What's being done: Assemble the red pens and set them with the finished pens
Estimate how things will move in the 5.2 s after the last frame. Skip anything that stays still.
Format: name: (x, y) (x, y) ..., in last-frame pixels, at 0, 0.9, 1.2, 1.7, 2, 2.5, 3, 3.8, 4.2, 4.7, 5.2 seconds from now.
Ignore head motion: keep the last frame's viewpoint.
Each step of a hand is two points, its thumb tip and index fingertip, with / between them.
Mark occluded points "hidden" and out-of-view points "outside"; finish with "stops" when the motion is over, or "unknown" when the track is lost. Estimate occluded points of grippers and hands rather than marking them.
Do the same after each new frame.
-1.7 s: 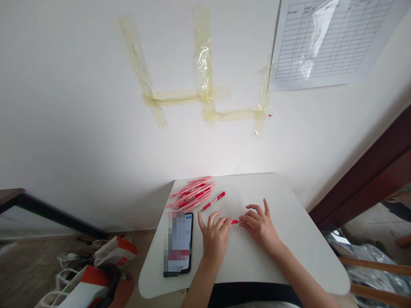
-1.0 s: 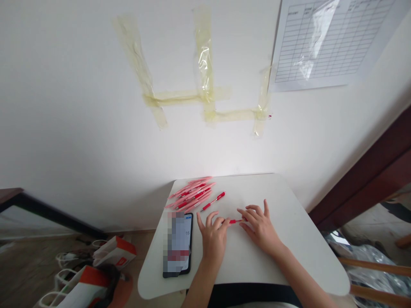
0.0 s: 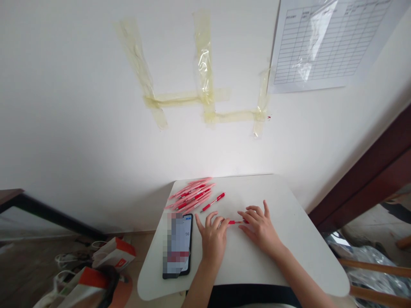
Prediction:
red pen grip section: (231, 222) (230, 221) (229, 221) (228, 221) (225, 220) (221, 218) (221, 220) stops
clear pen barrel with red clip: (244, 222) (244, 220) (242, 221) (244, 220) (246, 218) (250, 214) stops
left hand: (226, 224)/(232, 223) (226, 224)/(231, 223) (226, 223)/(230, 222) (223, 224)/(228, 221) (220, 223)/(225, 219) (215, 222)/(220, 217) (217, 223)/(221, 219) (219, 223)/(222, 218) stops
right hand: (242, 224)/(238, 214) (244, 221)/(242, 221) (243, 223)/(239, 216) (244, 221)/(242, 221) (248, 218)/(244, 217) (254, 213)/(249, 211) (253, 216)/(244, 215) (252, 216)/(244, 213) (253, 215)/(246, 214) (260, 209)/(253, 204) (258, 209)/(251, 205)

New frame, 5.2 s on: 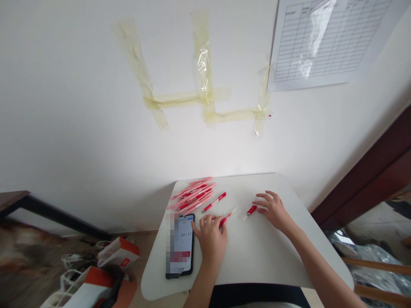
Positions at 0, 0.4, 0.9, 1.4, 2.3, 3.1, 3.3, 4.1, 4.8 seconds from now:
red pen grip section: (223, 222) (223, 222) (224, 224) (225, 224) hidden (237, 242) (244, 251) (268, 284) (239, 231)
clear pen barrel with red clip: (250, 211) (251, 210) (253, 208) (252, 209) (242, 210) (243, 210) (246, 212) (250, 208) (251, 207)
thin red ink refill: (228, 216) (228, 216) (229, 218) (231, 218) hidden (242, 236) (249, 245) (267, 266) (234, 222)
left hand: (222, 223)/(224, 220) (222, 224)/(225, 222) (223, 225)/(226, 222) (227, 224)/(227, 221) (232, 216)/(233, 214) (234, 218)/(234, 216) (237, 218)/(238, 217) (269, 277)/(261, 218) (237, 223)/(234, 213)
right hand: (260, 208)/(252, 204) (258, 207)/(253, 206) (261, 205)/(255, 203) (259, 206)/(256, 206) (256, 209)/(254, 206) (254, 212)/(250, 208) (252, 211)/(248, 203) (255, 208)/(252, 207) (256, 208)/(253, 207)

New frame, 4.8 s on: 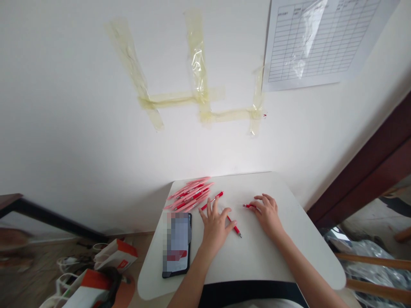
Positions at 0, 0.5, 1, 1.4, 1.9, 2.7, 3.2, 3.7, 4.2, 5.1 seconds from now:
red pen grip section: (236, 230) (235, 223) (220, 208) (222, 209) (217, 205) (219, 207) (224, 209) stops
thin red ink refill: (231, 222) (228, 221) (216, 212) (218, 213) hidden hidden hidden hidden hidden hidden
left hand: (234, 223)/(231, 212) (228, 223)/(228, 222) (217, 213)/(217, 214) (219, 213)/(217, 212) (215, 208)/(216, 206) (219, 208)/(219, 206) (226, 215)/(227, 212) (229, 218)/(227, 211) (229, 218)/(227, 211) (228, 217)/(226, 214)

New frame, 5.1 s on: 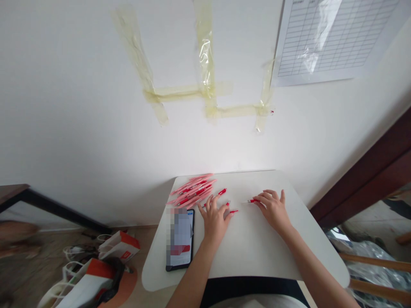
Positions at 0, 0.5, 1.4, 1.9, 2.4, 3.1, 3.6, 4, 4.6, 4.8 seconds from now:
small red pen plunger: (233, 211) (233, 211) (234, 213) (234, 212) (235, 211) (235, 212) (240, 214) (258, 209) (263, 210) (263, 210)
left hand: (230, 213)/(229, 211) (229, 213)/(230, 211) (229, 213)/(231, 211) (231, 214)/(232, 213) (232, 214)/(232, 214) (233, 214)/(233, 214) (238, 216)/(238, 216) (235, 215)/(234, 212) (237, 207)/(236, 204) (241, 205)/(239, 206)
right hand: (256, 201)/(253, 200) (252, 203)/(249, 199) (244, 211)/(242, 212) (269, 201)/(267, 202) (264, 203)/(261, 203) (265, 201)/(261, 199) (248, 213)/(243, 212) (263, 205)/(260, 207) (268, 206)/(266, 205) (268, 205)/(267, 206)

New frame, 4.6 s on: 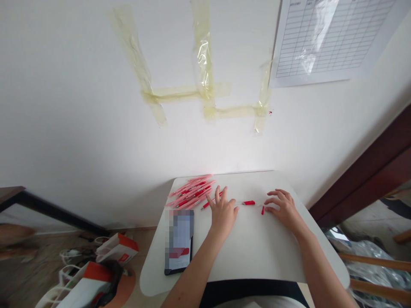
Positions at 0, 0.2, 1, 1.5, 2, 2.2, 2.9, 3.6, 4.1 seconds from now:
red pen grip section: hidden hidden hidden hidden (226, 210) (226, 210) (230, 212) (235, 216) (250, 206)
thin red ink refill: hidden hidden (220, 221) (221, 219) (222, 217) (222, 217) (223, 218) (224, 218) (223, 213)
left hand: (236, 208)/(235, 205) (240, 206)/(238, 207) (249, 209)/(245, 211) (245, 211)/(241, 209) (223, 216)/(220, 213) (220, 219)/(218, 218) (217, 220)/(219, 221) (218, 220)/(220, 220) (211, 215)/(217, 215)
right hand: (267, 206)/(265, 205) (267, 205)/(266, 207) (263, 210)/(260, 204) (262, 208)/(259, 202) (263, 208)/(259, 201) (263, 208)/(260, 200) (253, 210)/(247, 206) (243, 213)/(239, 214) (257, 207)/(253, 205)

